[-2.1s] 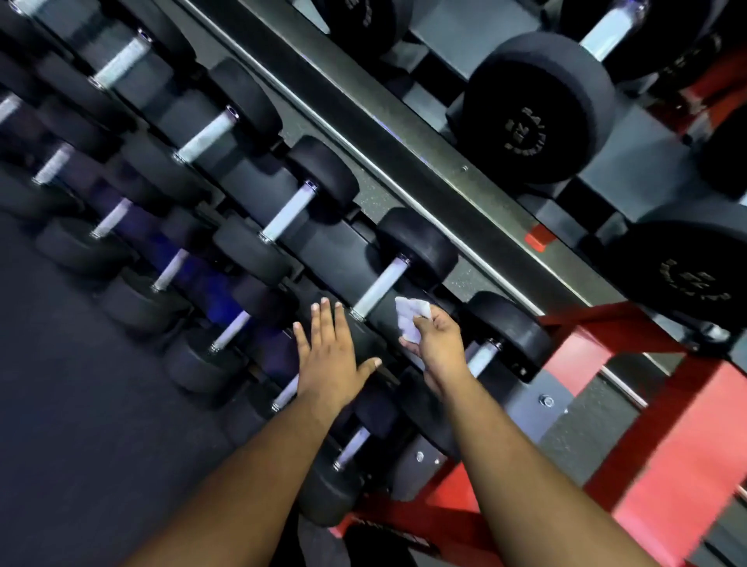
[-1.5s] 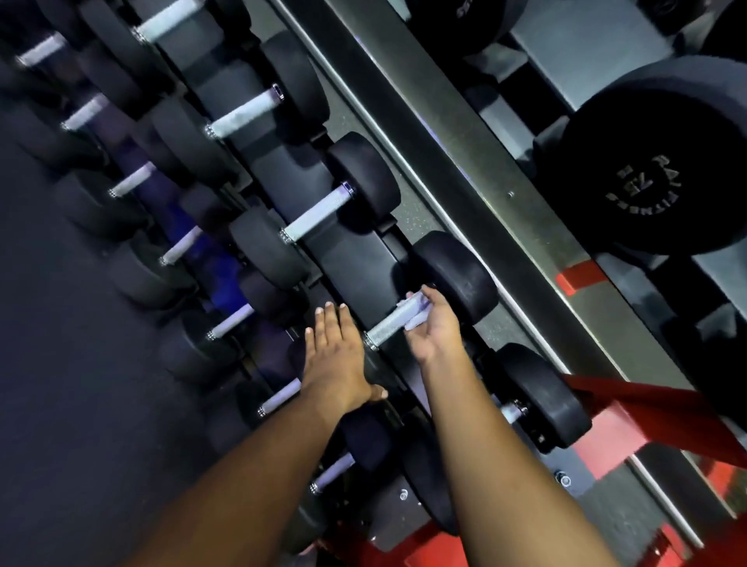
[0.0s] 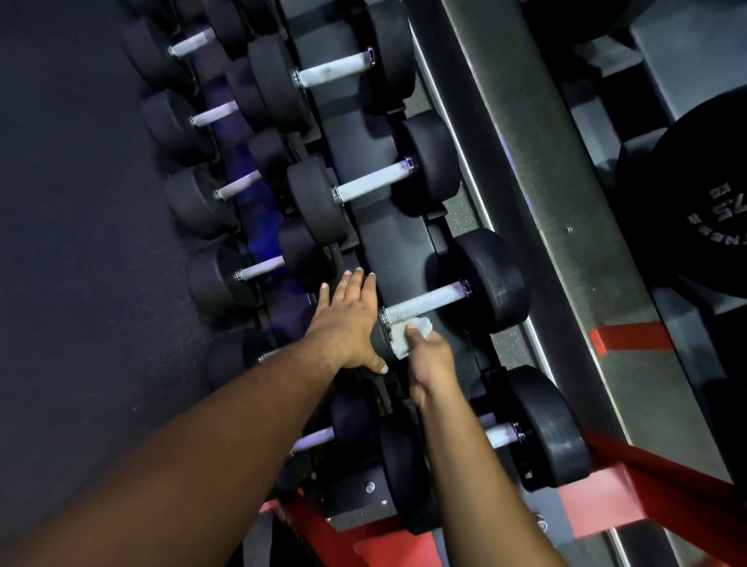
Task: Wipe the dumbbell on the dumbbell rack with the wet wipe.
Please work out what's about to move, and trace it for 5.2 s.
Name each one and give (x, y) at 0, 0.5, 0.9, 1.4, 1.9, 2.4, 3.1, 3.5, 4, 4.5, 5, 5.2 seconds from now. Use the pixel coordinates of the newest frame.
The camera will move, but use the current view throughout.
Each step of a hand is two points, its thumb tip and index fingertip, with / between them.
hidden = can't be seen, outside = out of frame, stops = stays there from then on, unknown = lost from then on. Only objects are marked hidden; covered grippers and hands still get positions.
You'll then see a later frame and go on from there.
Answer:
white wet wipe: (409, 334) (425, 297) (417, 299) (429, 296) (450, 307) (438, 306) (426, 287) (430, 308) (447, 290) (440, 291) (443, 297) (405, 316)
left hand: (384, 371)/(366, 269) (386, 369)/(367, 268) (386, 369)/(367, 268) (384, 369)/(368, 267) (382, 361)/(375, 264) (379, 363)/(376, 267) (380, 363)/(377, 267) (380, 364)/(377, 266) (382, 365)/(373, 262) (368, 358)/(378, 271) stops
right hand: (406, 323)/(396, 323) (419, 322)/(426, 282) (413, 336)/(416, 295) (413, 320)/(437, 291) (442, 297)/(437, 296) (407, 292)/(407, 301) (428, 272)/(428, 277) (416, 307)/(420, 294) (409, 319)/(407, 292) (429, 320)/(425, 292) (412, 340)/(419, 300) (399, 347)/(391, 320)

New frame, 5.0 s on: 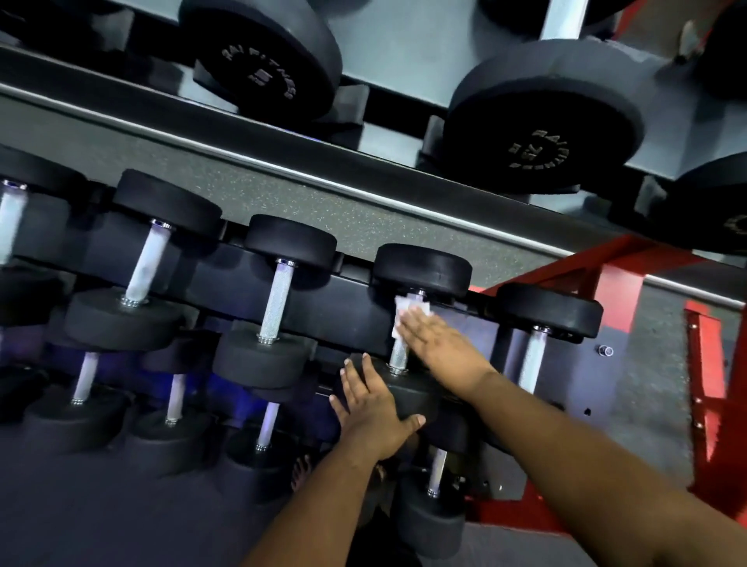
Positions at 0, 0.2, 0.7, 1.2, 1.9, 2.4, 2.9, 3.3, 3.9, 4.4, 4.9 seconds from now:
white wet wipe: (410, 311) (405, 353) (415, 316) (391, 349) (334, 375) (296, 347) (290, 285) (273, 287) (264, 325) (262, 284) (268, 313)
left hand: (423, 414)/(359, 355) (424, 415)/(359, 354) (424, 415)/(357, 353) (423, 414)/(358, 355) (322, 386)/(323, 384) (248, 377)/(221, 348) (280, 368)/(208, 337) stops
right hand: (426, 359)/(399, 333) (426, 376)/(401, 366) (415, 315)/(404, 313) (384, 347)/(388, 342) (345, 375)/(333, 371) (302, 341)/(287, 331) (286, 288)/(277, 280) (251, 269)/(266, 276) (235, 300)/(254, 312) (258, 272)/(264, 273) (244, 295)/(259, 294)

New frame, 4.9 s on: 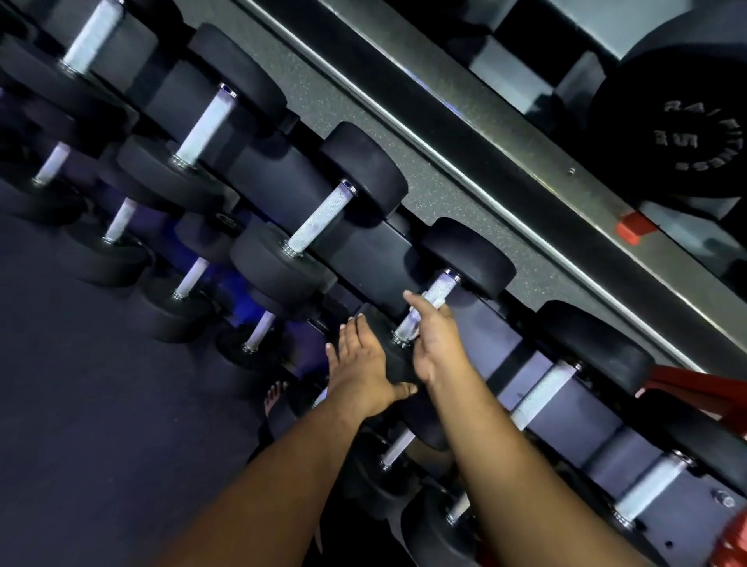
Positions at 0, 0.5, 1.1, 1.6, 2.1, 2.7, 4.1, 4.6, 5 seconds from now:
white wet wipe: (418, 319) (410, 327) (411, 317) hidden hidden (413, 305) (427, 285) (420, 333) (430, 290)
right hand: (404, 293)/(413, 295) (404, 332)/(401, 332) (434, 338)/(409, 309) (400, 334)/(403, 323) (413, 320)/(416, 308) (428, 331)/(410, 303) (419, 284)/(417, 284) (400, 338)/(405, 338) (443, 332)/(423, 296)

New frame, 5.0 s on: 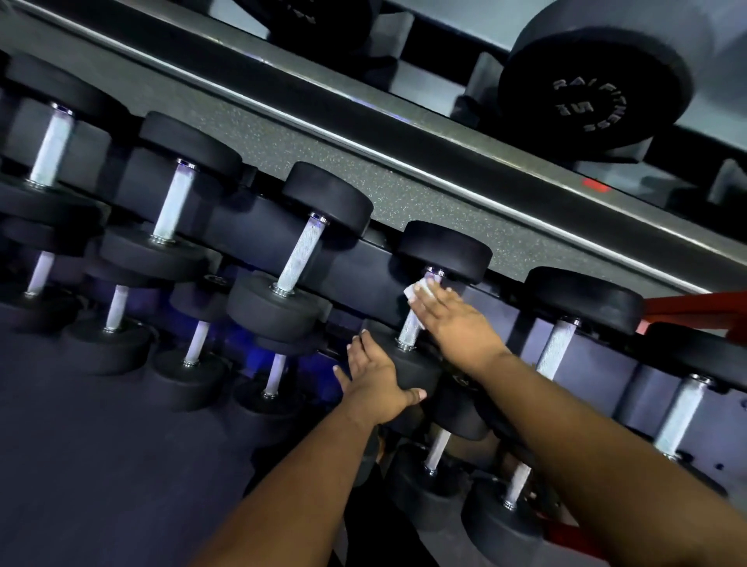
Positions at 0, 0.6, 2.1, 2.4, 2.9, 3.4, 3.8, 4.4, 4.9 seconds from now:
white wet wipe: (420, 291) (401, 331) (440, 289) (428, 308) (408, 322) (402, 324) (396, 327) (265, 381) (202, 444)
left hand: (425, 391)/(358, 331) (427, 393)/(359, 331) (425, 390)/(358, 330) (424, 389)/(358, 330) (425, 389)/(359, 329) (425, 389)/(357, 330) (391, 348)/(376, 340) (242, 394)/(248, 380) (165, 434)/(139, 439)
right hand: (443, 326)/(415, 299) (430, 346)/(411, 338) (430, 291)/(425, 288) (413, 284)/(417, 288) (395, 311)/(399, 315) (423, 312)/(403, 284) (404, 331)/(392, 318) (257, 390)/(285, 371) (240, 450)/(247, 427)

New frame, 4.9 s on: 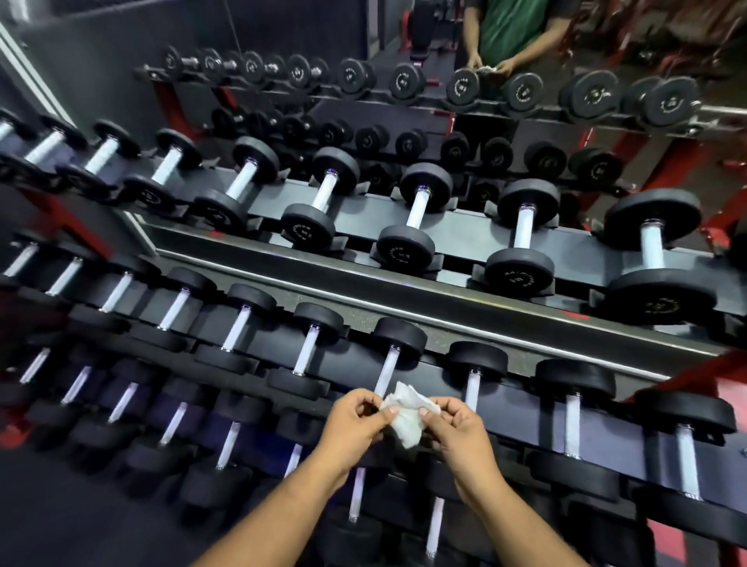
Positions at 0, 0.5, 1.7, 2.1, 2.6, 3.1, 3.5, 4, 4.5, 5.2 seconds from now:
white wet wipe: (407, 414) (398, 428) (270, 444) (300, 415) (368, 395) (401, 390) (395, 372) (388, 367) stops
left hand: (394, 409)/(385, 412) (401, 433)/(369, 429) (273, 421)/(279, 403) (283, 414)/(293, 405) (361, 390)/(366, 379) (375, 392)/(365, 376) (385, 405)/(341, 387) (392, 411)/(344, 390) stops
right hand: (423, 414)/(421, 409) (413, 417)/(410, 415) (272, 447)/(286, 419) (306, 427)/(306, 406) (372, 382)/(380, 378) (406, 388)/(404, 384) (394, 370)/(389, 367) (385, 356)/(385, 354) (373, 358)/(378, 359) (380, 360)/(380, 359)

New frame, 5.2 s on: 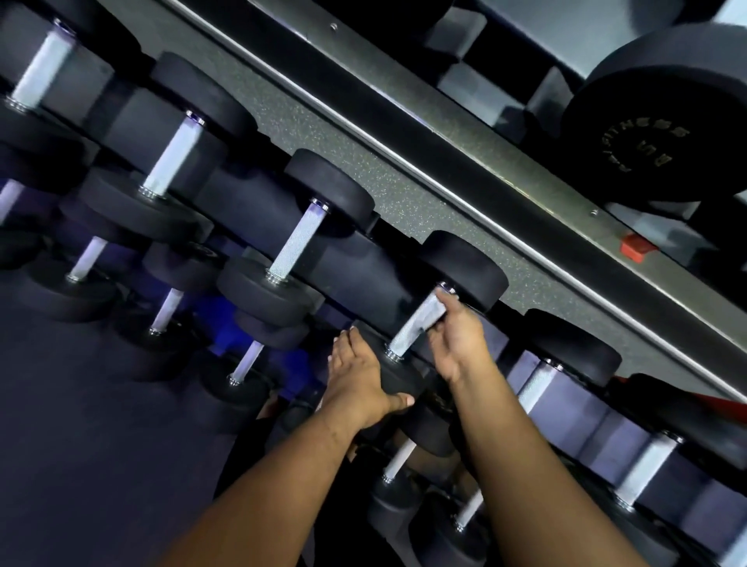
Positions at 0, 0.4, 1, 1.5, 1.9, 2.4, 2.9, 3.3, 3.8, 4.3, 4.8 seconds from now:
white wet wipe: (433, 320) (435, 311) (418, 315) (423, 328) (433, 334) (416, 308) (396, 339) (403, 331) (432, 299) (424, 332) (415, 338)
right hand: (419, 304)/(419, 301) (424, 293)/(427, 293) (418, 297)/(421, 297) (400, 318)/(407, 318) (438, 334)/(427, 333) (415, 341)/(412, 314) (420, 372)/(396, 344) (424, 362)/(408, 323) (412, 327)/(431, 299) (396, 324)/(400, 321) (409, 306)/(410, 315)

